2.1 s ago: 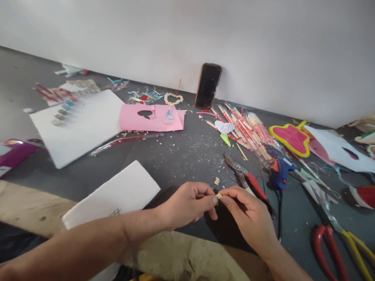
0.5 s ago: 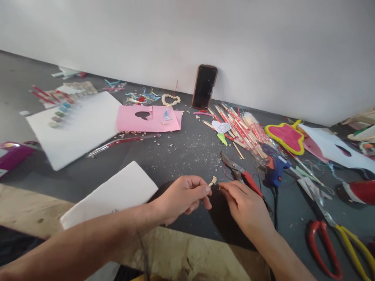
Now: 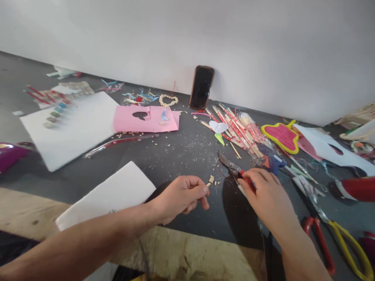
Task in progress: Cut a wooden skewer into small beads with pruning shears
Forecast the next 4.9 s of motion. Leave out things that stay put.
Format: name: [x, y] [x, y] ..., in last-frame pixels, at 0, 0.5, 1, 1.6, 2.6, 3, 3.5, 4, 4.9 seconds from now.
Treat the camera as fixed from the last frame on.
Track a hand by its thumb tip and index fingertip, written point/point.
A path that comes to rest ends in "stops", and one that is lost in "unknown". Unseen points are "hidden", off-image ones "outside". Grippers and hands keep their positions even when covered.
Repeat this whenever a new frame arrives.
red-handled pruning shears: [238, 173] [256, 162] [233, 174] [219, 179] [221, 184] stops
wooden skewer: [207, 186] [206, 185] [195, 167] [193, 166] [196, 177] [196, 178] [197, 176] [199, 180] [197, 177]
left hand: [210, 186]/[207, 195] [209, 185]/[206, 194] [198, 166]/[197, 176] [196, 163]/[194, 173] [199, 179]/[200, 190] [199, 180]/[201, 192] [201, 178]/[203, 183] [204, 180]/[204, 189] [203, 177]/[201, 187]
right hand: [242, 179]/[243, 177] [250, 173]/[252, 174] [236, 197]/[229, 186] [236, 203]/[221, 188] [221, 196]/[221, 171] [227, 197]/[220, 175] [234, 193]/[224, 171] [237, 200]/[222, 169] [233, 196]/[223, 177]

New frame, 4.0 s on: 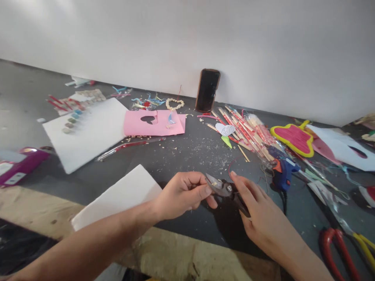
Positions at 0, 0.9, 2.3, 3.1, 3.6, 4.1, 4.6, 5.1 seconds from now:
right hand: [247, 207]/[231, 174] [242, 203]/[231, 182] [242, 200]/[233, 173] [242, 200]/[232, 176] [241, 199]/[233, 171] [242, 206]/[229, 178] [240, 198]/[233, 170] [241, 201]/[230, 172]

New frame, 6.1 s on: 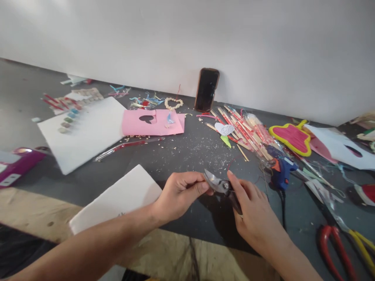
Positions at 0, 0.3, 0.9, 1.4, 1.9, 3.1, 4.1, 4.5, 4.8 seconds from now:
red-handled pruning shears: [227, 187] [227, 188] [227, 187] [228, 190] [228, 187] [228, 188] [245, 177] [250, 178] [243, 169]
wooden skewer: [205, 182] [205, 182] [204, 180] [205, 182] [205, 180] [206, 183] [198, 171] [198, 171] [186, 189]
left hand: [209, 183]/[212, 194] [210, 183]/[212, 197] [209, 180]/[211, 196] [210, 184]/[213, 195] [209, 181]/[212, 191] [210, 184]/[212, 197] [205, 169]/[203, 176] stops
right hand: [239, 202]/[229, 173] [241, 202]/[228, 173] [242, 205]/[227, 176] [240, 206]/[225, 177] [240, 200]/[229, 172] [239, 200]/[228, 173] [247, 190]/[250, 170] [254, 183]/[255, 172] [247, 171]/[239, 163]

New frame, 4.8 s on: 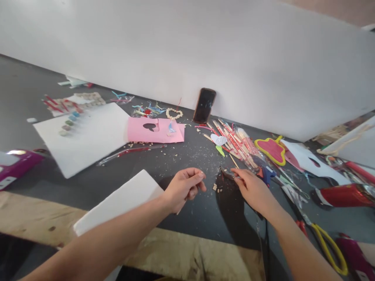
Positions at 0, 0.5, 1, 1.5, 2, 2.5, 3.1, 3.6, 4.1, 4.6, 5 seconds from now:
left hand: [205, 172]/[203, 178] [203, 168]/[201, 174] [205, 169]/[202, 176] [206, 171]/[203, 177] [206, 171]/[203, 177] [206, 171]/[204, 177] [205, 172]/[204, 178] [204, 169]/[206, 175] [204, 170]/[207, 175] [206, 172]/[207, 176] [214, 185]/[212, 190]
right hand: [237, 177]/[231, 170] [230, 168]/[226, 169] [227, 183]/[218, 182] [245, 177]/[244, 176] [247, 178]/[260, 196] [245, 178]/[258, 196] [242, 179]/[256, 195] [244, 177]/[257, 193] [226, 188]/[220, 189] [228, 187]/[225, 187] [218, 187]/[217, 176]

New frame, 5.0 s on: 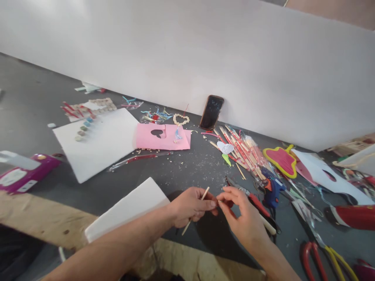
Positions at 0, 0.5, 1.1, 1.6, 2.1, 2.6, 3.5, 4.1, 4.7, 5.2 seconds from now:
left hand: [219, 201]/[217, 205] [221, 202]/[216, 203] [216, 194]/[212, 191] [216, 197]/[213, 192] [214, 195]/[213, 191] [214, 195]/[213, 193] [212, 193]/[210, 188] [213, 193]/[211, 188] [215, 193]/[212, 189] [214, 194]/[212, 192]
right hand: [223, 202]/[223, 190] [224, 206]/[221, 195] [247, 193]/[244, 193] [239, 174]/[234, 173] [230, 198]/[226, 195] [222, 194]/[217, 195] [224, 191]/[222, 194] [224, 187]/[222, 187] [240, 179]/[236, 180] [227, 183]/[224, 184]

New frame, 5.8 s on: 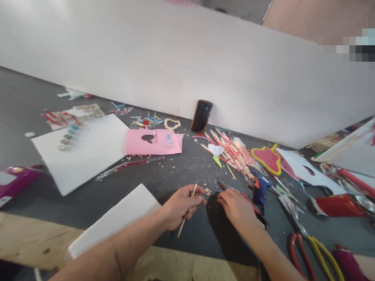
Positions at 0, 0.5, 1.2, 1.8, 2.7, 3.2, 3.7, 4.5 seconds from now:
right hand: [221, 199]/[219, 201] [226, 202]/[219, 203] [221, 204]/[216, 204] [212, 206]/[209, 208] [218, 201]/[215, 204] [222, 211]/[218, 214] [216, 207]/[214, 212] [240, 206]/[241, 214]

